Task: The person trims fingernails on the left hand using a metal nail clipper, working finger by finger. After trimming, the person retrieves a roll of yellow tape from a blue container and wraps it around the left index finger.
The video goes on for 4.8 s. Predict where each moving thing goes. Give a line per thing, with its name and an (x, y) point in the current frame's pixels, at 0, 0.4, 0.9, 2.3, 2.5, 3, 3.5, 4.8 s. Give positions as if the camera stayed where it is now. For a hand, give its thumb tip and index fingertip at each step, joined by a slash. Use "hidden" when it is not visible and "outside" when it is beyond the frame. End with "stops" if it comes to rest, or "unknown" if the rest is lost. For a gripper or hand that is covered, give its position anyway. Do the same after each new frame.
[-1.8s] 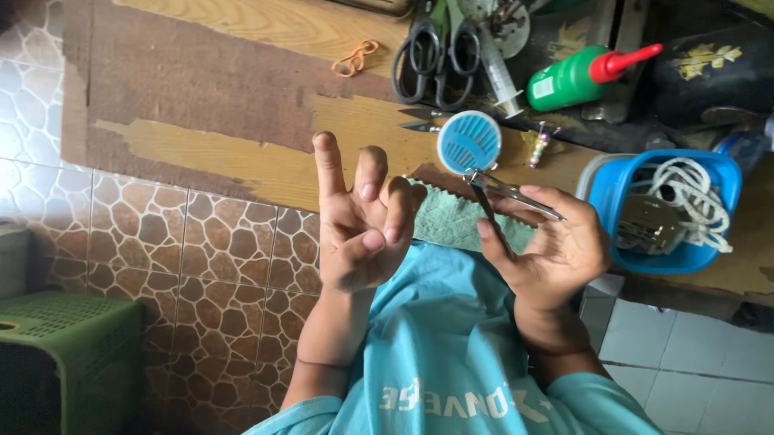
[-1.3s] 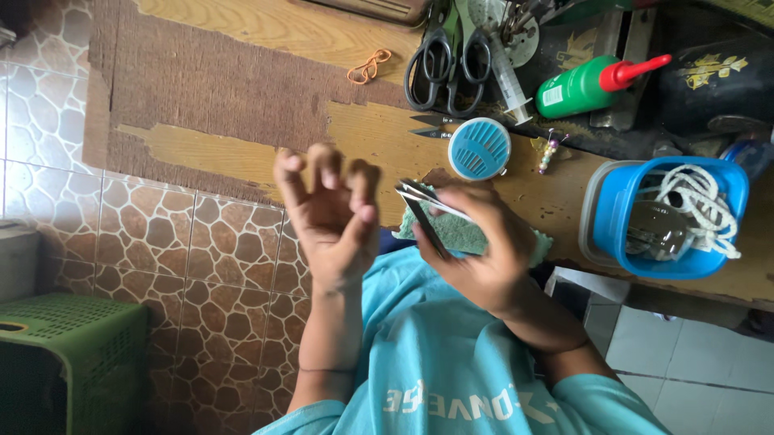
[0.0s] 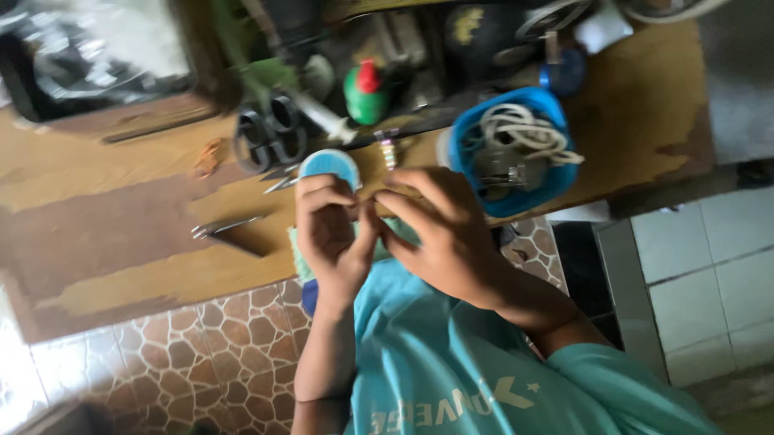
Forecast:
white rope: (527, 130) (527, 130) (512, 153) (537, 161) (533, 171) (537, 172) (518, 169) (518, 169)
roll of yellow tape: hidden hidden hidden hidden hidden (507, 154) (453, 191) (385, 179)
left hand: (373, 204)/(349, 196) (460, 191)/(469, 173) (488, 183)/(487, 138) (531, 171)/(495, 134) (524, 176)/(507, 131) (509, 178)/(493, 137) (401, 180)/(392, 170) (371, 195)/(366, 159)
right hand: (384, 227)/(380, 197) (539, 154)/(558, 129) (517, 166)/(529, 142) (562, 180)/(582, 169) (550, 197)/(569, 186) (544, 194)/(622, 131) (457, 202)/(479, 211) (392, 202)/(394, 176)

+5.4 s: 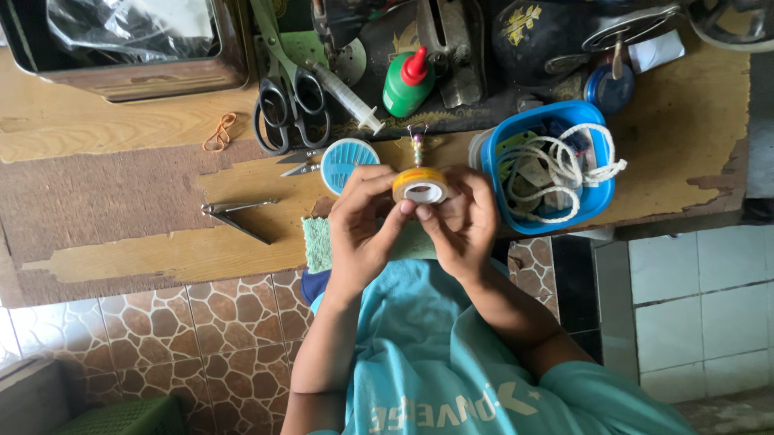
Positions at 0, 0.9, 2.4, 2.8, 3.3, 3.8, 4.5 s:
roll of yellow tape: (420, 188) (355, 185) (342, 195) (347, 195) (357, 197) stops
left hand: (408, 204)/(405, 181) (344, 191)/(361, 170) (339, 196)/(361, 159) (344, 192)/(368, 160) (359, 195)/(378, 161) (361, 202)/(377, 165) (358, 196)/(378, 162)
right hand: (421, 206)/(448, 168) (386, 214)/(389, 201) (386, 217)/(390, 205) (392, 216)/(395, 206) (407, 214)/(409, 204) (409, 209)/(417, 205) (415, 208)/(422, 204)

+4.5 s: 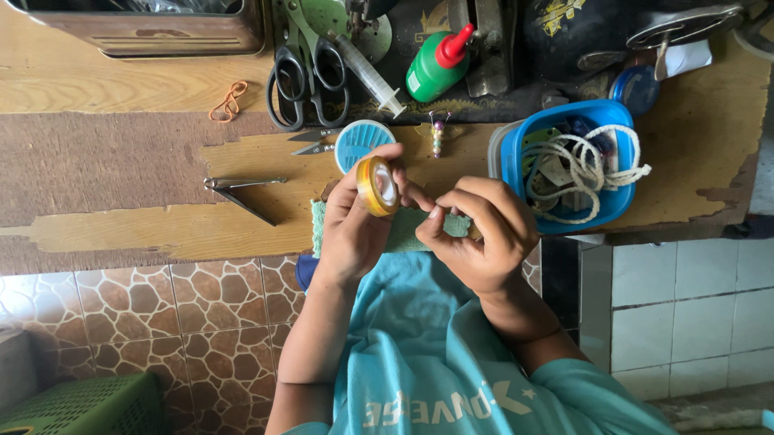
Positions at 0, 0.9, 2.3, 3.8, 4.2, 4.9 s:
roll of yellow tape: (379, 186) (356, 177) (377, 183) (378, 182) (364, 184) (397, 179)
left hand: (377, 183)/(398, 148) (353, 172)/(385, 143) (373, 183)/(391, 147) (371, 182)/(392, 148) (361, 180)/(386, 149) (404, 206)/(376, 164)
right hand: (438, 201)/(447, 197) (421, 202)/(426, 192) (424, 207)/(427, 199) (452, 206)/(457, 203) (423, 213)/(434, 209) (449, 217)/(447, 208)

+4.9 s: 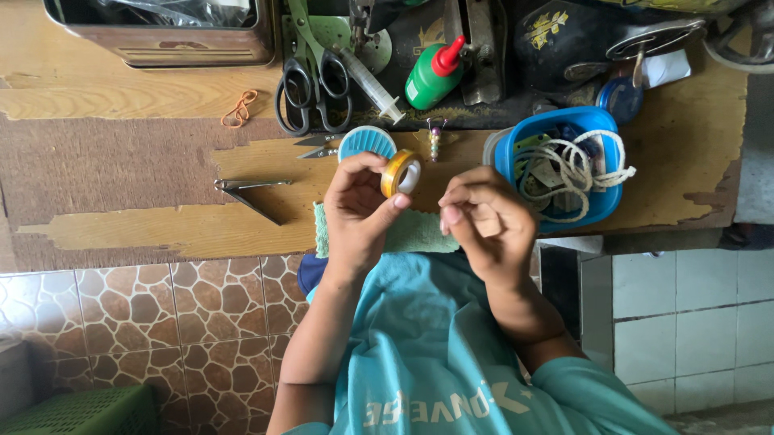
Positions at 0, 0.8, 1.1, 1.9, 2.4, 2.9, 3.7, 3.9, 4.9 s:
roll of yellow tape: (402, 175) (403, 177) (406, 170) (449, 182) (434, 181) (441, 186) (438, 199) (436, 205) (444, 222)
left hand: (408, 201)/(382, 162) (405, 198)/(385, 163) (416, 197)/(388, 170) (423, 200)/(420, 175) (442, 210)/(437, 191) (415, 215)/(440, 199) (425, 232)/(439, 239) (430, 248)/(436, 270) (406, 289)/(418, 216)
right hand: (450, 209)/(448, 201) (445, 202)/(446, 198) (433, 197)/(473, 154) (427, 206)/(475, 159) (433, 199)/(441, 172) (462, 218)/(453, 180) (448, 196)/(460, 178) (437, 208)/(454, 184) (452, 200)/(455, 184)

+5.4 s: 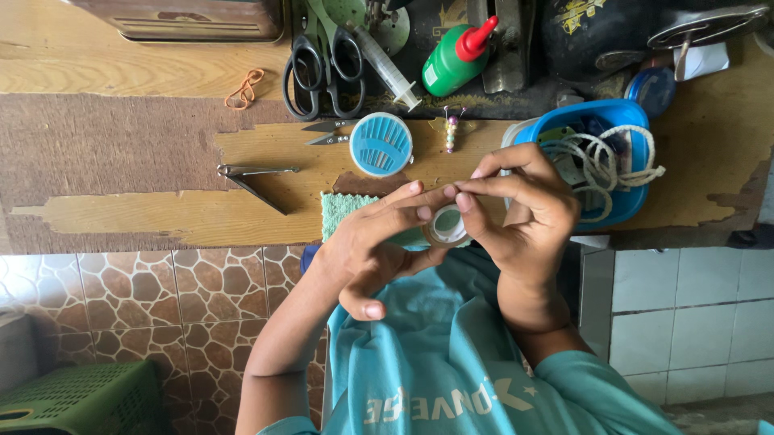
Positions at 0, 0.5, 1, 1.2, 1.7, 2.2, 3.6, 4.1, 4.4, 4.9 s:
roll of yellow tape: (449, 222) (440, 222) (439, 222) (441, 224) (423, 212) (417, 196) (355, 212) (353, 218) (355, 222) (372, 227)
left hand: (409, 293)/(426, 212) (443, 249)/(400, 192) (432, 264)/(410, 195) (412, 278)/(422, 205) (429, 247)/(382, 234) (437, 216)/(414, 147) (318, 243)/(380, 140) (312, 248)/(382, 141) (316, 253)/(381, 142) (340, 261)/(388, 149)
right hand: (458, 196)/(464, 182) (453, 196)/(463, 182) (451, 193)/(460, 178) (455, 192)/(464, 179) (444, 213)/(446, 182) (442, 216)/(452, 181) (402, 263)/(446, 256) (400, 266)/(423, 277) (407, 263)/(426, 276) (422, 237)/(445, 258)

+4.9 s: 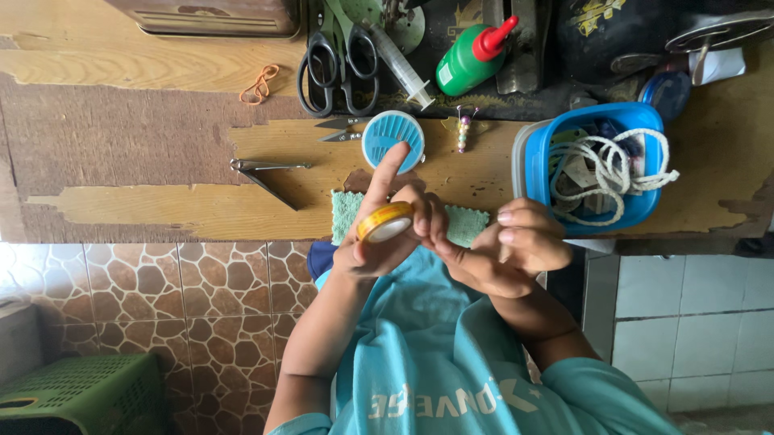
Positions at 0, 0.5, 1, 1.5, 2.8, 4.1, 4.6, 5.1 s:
roll of yellow tape: (386, 222) (417, 242) (435, 234) hidden (426, 203) (441, 218) stops
left hand: (354, 254)/(403, 145) (402, 281)/(435, 163) (452, 276)/(415, 170) (431, 211)/(466, 197) (431, 214)/(460, 200) (435, 225)/(474, 229) (429, 219)/(474, 226) (428, 220)/(477, 229)
right hand: (434, 233)/(457, 255) (446, 252)/(463, 249) (468, 216)/(485, 220) (458, 198)/(453, 182) (472, 200)/(456, 182) (484, 229)/(471, 225) stops

